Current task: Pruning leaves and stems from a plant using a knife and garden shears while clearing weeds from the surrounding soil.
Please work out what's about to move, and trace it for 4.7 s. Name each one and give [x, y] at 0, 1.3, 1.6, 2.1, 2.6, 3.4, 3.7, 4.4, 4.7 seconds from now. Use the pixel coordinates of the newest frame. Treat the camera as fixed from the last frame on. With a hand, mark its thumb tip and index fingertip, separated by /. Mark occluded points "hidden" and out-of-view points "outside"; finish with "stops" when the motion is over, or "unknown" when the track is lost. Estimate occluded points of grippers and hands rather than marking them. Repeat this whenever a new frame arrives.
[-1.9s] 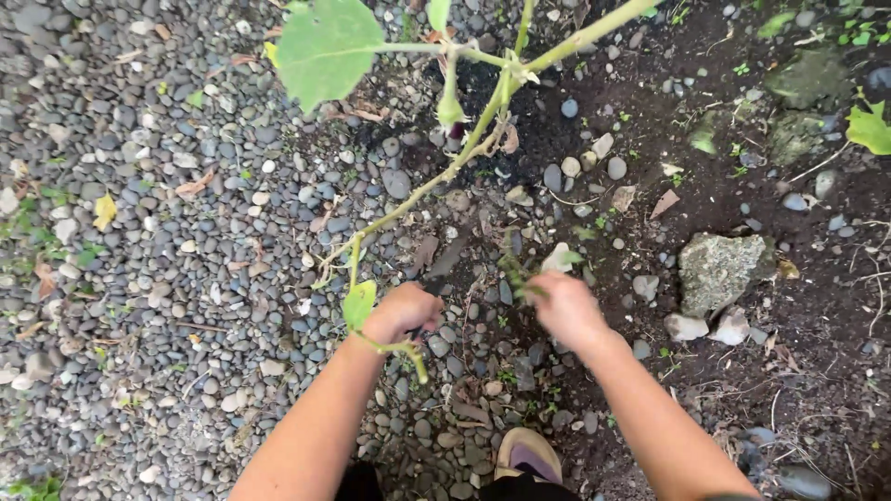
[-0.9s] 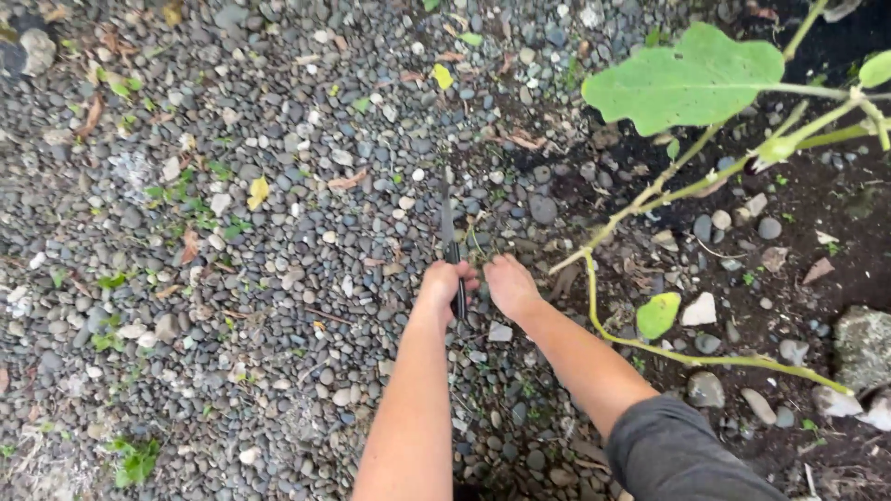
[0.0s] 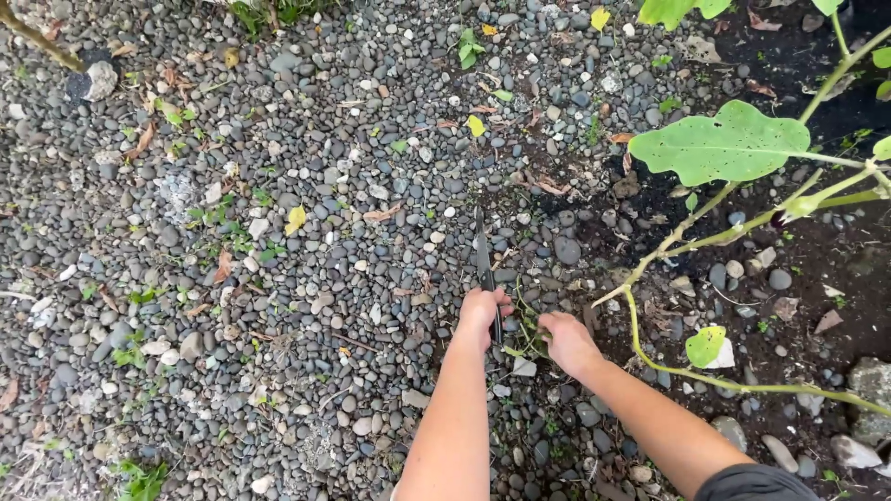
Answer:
black-handled knife: [486, 276] [497, 253] [460, 247] [393, 21] outside outside outside hidden hidden
small handful of weeds: [526, 331] [546, 313] [505, 307] [475, 4] outside outside outside hidden hidden
left hand: [499, 290]/[495, 291] [508, 277]/[501, 274] [473, 276]/[464, 277] [422, 48]/[422, 75] outside outside outside outside outside
right hand: [542, 340]/[538, 331] [537, 310]/[536, 311] [495, 300]/[495, 302] outside/[489, 10] outside outside outside outside outside

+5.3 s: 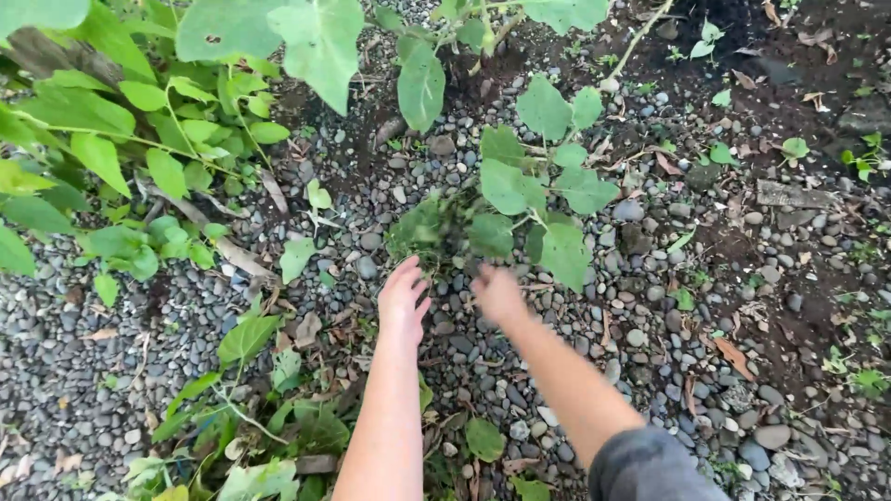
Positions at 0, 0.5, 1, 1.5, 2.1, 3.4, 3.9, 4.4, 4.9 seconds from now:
black-handled knife: [466, 260] [518, 271] [367, 422] [403, 325] [408, 293] [645, 213] [606, 208] [548, 310] [481, 429]
clump of leafy weeds and clippings: [429, 230] [407, 275] [327, 390] [366, 328] [369, 342] [332, 400] [311, 404] stops
left hand: [416, 272]/[416, 259] [390, 289]/[386, 276] [227, 226]/[190, 228] [307, 295]/[277, 292] [329, 335]/[307, 327] [335, 469]/[334, 459] [416, 351]/[413, 348] [473, 300]/[461, 288] [491, 318]/[459, 293]
right hand: [470, 287]/[476, 285] [522, 307]/[529, 296] [396, 432]/[375, 415] [413, 357]/[410, 337] [427, 326]/[421, 311] [650, 230]/[651, 214] [607, 222]/[602, 206] [569, 265]/[563, 253] [513, 455]/[492, 422]

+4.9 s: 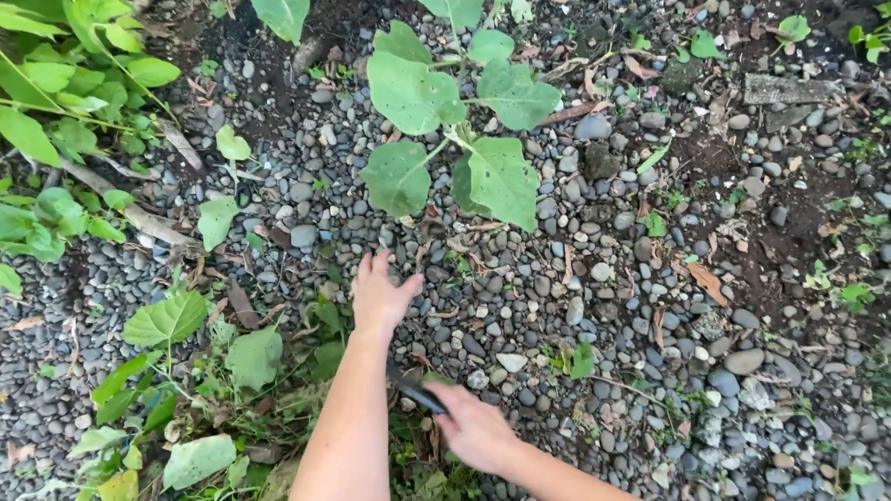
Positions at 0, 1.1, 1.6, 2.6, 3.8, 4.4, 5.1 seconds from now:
black-handled knife: [415, 392] [463, 335] [400, 369] [637, 222] [488, 308] [361, 335] [282, 300]
clump of leafy weeds and clippings: [248, 376] [248, 376] [312, 397] [240, 396] stops
left hand: [419, 273]/[386, 248] [423, 420]/[440, 396] [333, 449]/[317, 409] [410, 391]/[395, 386] [359, 319]/[331, 308] [200, 389]/[202, 386] [183, 340]/[197, 342]
right hand: [448, 417]/[428, 383] [454, 392]/[459, 381] [424, 398]/[422, 390] [561, 277]/[572, 271] [478, 338]/[496, 320] [370, 371]/[386, 351] [302, 326]/[327, 314]

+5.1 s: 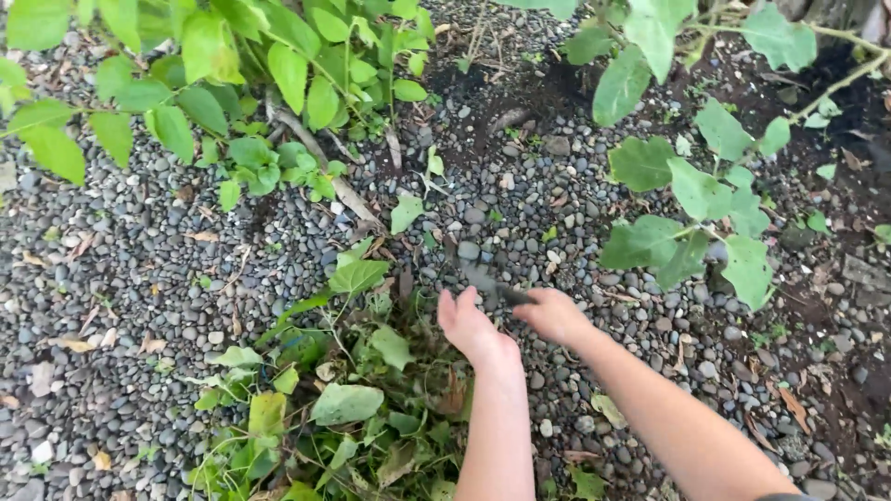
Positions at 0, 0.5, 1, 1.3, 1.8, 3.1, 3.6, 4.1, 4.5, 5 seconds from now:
black-handled knife: [494, 288] [460, 272] [359, 348] [362, 355] [372, 218] [541, 163] [582, 77] [567, 88] [471, 206] [357, 275]
black-handled garden scissors: [432, 185] [432, 185] [432, 185] [420, 190] [466, 221] [713, 140] [672, 36] [653, 16] [685, 3] outside
pointed green eggplant leaf with holes: [654, 31] [654, 31] [654, 31] [654, 31] [654, 31] [654, 31] [633, 37] [625, 57] [502, 158] [406, 244]
left hand: [469, 288]/[445, 295] [475, 275]/[478, 281] [393, 357]/[388, 363] [389, 365]/[387, 370] [424, 244]/[412, 245] [597, 149]/[583, 171] [646, 48]/[605, 93] [639, 67]/[597, 106] [513, 169]/[475, 206] [419, 238]/[391, 280]
right hand: [513, 313]/[520, 312] [494, 259]/[488, 273] [424, 204]/[433, 205] [423, 201]/[425, 207] [505, 227]/[497, 230] [720, 173]/[692, 143] [727, 49]/[718, 13] [724, 2]/outside [728, 30]/outside [832, 23]/outside

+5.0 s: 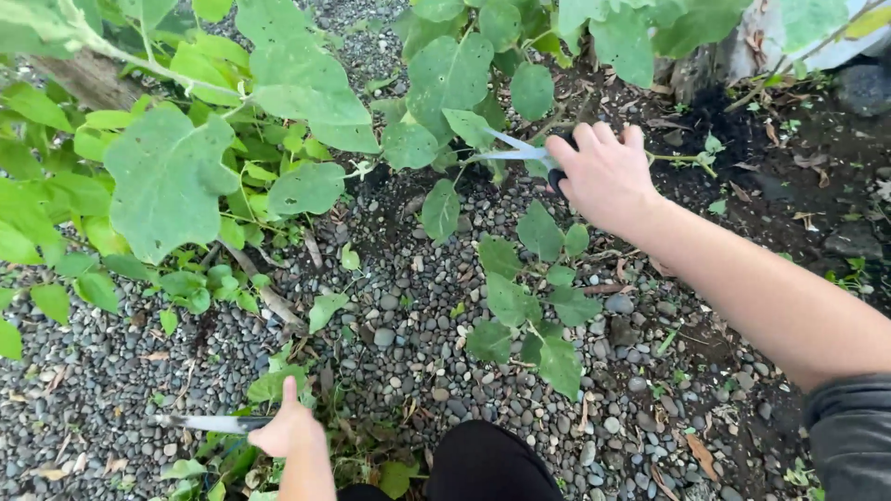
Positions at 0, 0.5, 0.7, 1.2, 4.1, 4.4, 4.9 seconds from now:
black-handled knife: [230, 423] hidden hidden hidden hidden [403, 322] [476, 259]
black-handled garden scissors: [535, 153] [553, 299] [574, 314] [567, 302] [590, 206] [617, 215] [502, 267]
left hand: [288, 376]/[270, 415] [502, 264]/[479, 298] [519, 246]/[497, 287] [505, 243]/[469, 250] [387, 393]/[368, 394] [425, 353]/[420, 357] [514, 280]/[518, 285]
right hand: [559, 180]/[553, 149] [551, 284]/[537, 311] [570, 299]/[559, 326] [556, 293]/[550, 316] [595, 237]/[603, 207] [619, 240]/[628, 223] [522, 300]/[516, 273]

